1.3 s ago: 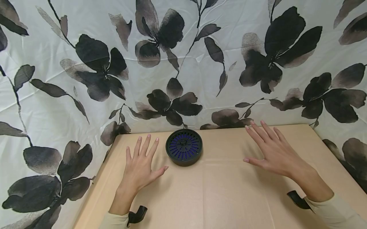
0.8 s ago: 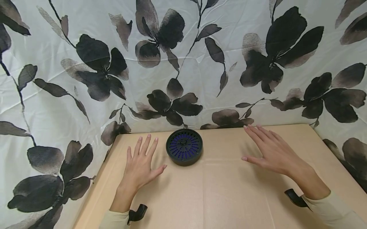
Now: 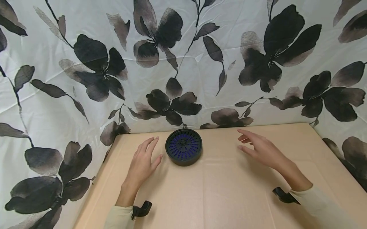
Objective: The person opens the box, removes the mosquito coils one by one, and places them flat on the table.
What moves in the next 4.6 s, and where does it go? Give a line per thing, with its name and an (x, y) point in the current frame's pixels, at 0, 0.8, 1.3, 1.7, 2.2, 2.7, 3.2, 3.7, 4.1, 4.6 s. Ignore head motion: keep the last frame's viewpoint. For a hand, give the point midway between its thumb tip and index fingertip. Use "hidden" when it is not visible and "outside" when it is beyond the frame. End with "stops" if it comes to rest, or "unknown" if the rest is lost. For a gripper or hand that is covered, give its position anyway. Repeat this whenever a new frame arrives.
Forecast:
left hand: (158, 148) (166, 144) (172, 141) (177, 140) (181, 139) (183, 140) stops
right hand: (238, 139) (223, 142) (217, 145) (211, 146) (207, 147) (203, 146) (201, 145) stops

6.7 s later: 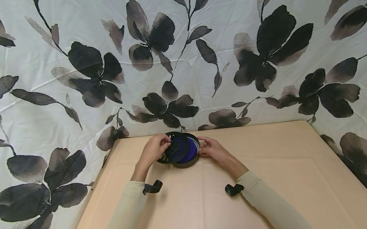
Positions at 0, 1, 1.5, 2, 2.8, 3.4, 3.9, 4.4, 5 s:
black slotted round lid: (173, 148) (156, 151) (150, 151) (145, 154) (145, 159) stops
left hand: (168, 144) (151, 148) (145, 149) (141, 152) (141, 157) (140, 159) (140, 159) (149, 154) (160, 145)

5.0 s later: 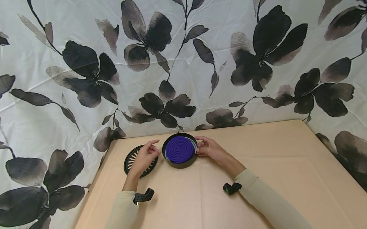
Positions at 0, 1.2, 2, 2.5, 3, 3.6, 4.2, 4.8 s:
right hand: (194, 144) (194, 145) (194, 143) (194, 144) (195, 144) (192, 139) (185, 138) (184, 139)

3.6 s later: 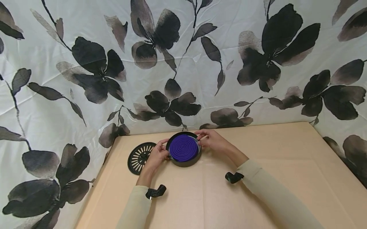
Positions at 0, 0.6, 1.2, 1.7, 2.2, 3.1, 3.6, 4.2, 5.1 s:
purple mosquito coil: (183, 148) (183, 148) (183, 148) (183, 147) (183, 146) (183, 148) (190, 144) (196, 144) (204, 142)
right hand: (196, 138) (190, 137) (188, 138) (188, 136) (189, 136) (189, 143) (196, 138) (201, 137) (209, 135)

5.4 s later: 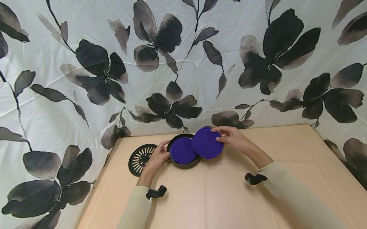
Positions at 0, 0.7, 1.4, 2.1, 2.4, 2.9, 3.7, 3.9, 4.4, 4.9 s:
purple mosquito coil: (208, 142) (208, 152) (213, 149) (214, 147) (214, 147) (215, 147) (214, 147) (214, 149) stops
right hand: (214, 136) (220, 141) (222, 138) (222, 139) (222, 139) (224, 139) (226, 140) stops

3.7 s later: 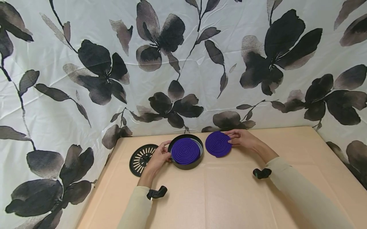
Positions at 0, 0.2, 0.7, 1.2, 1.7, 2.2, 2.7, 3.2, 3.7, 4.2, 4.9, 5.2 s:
right hand: (227, 138) (227, 140) (229, 140) (230, 138) (223, 138) (215, 137) (207, 138) (202, 140) (198, 143) (195, 144) (190, 143) (190, 143)

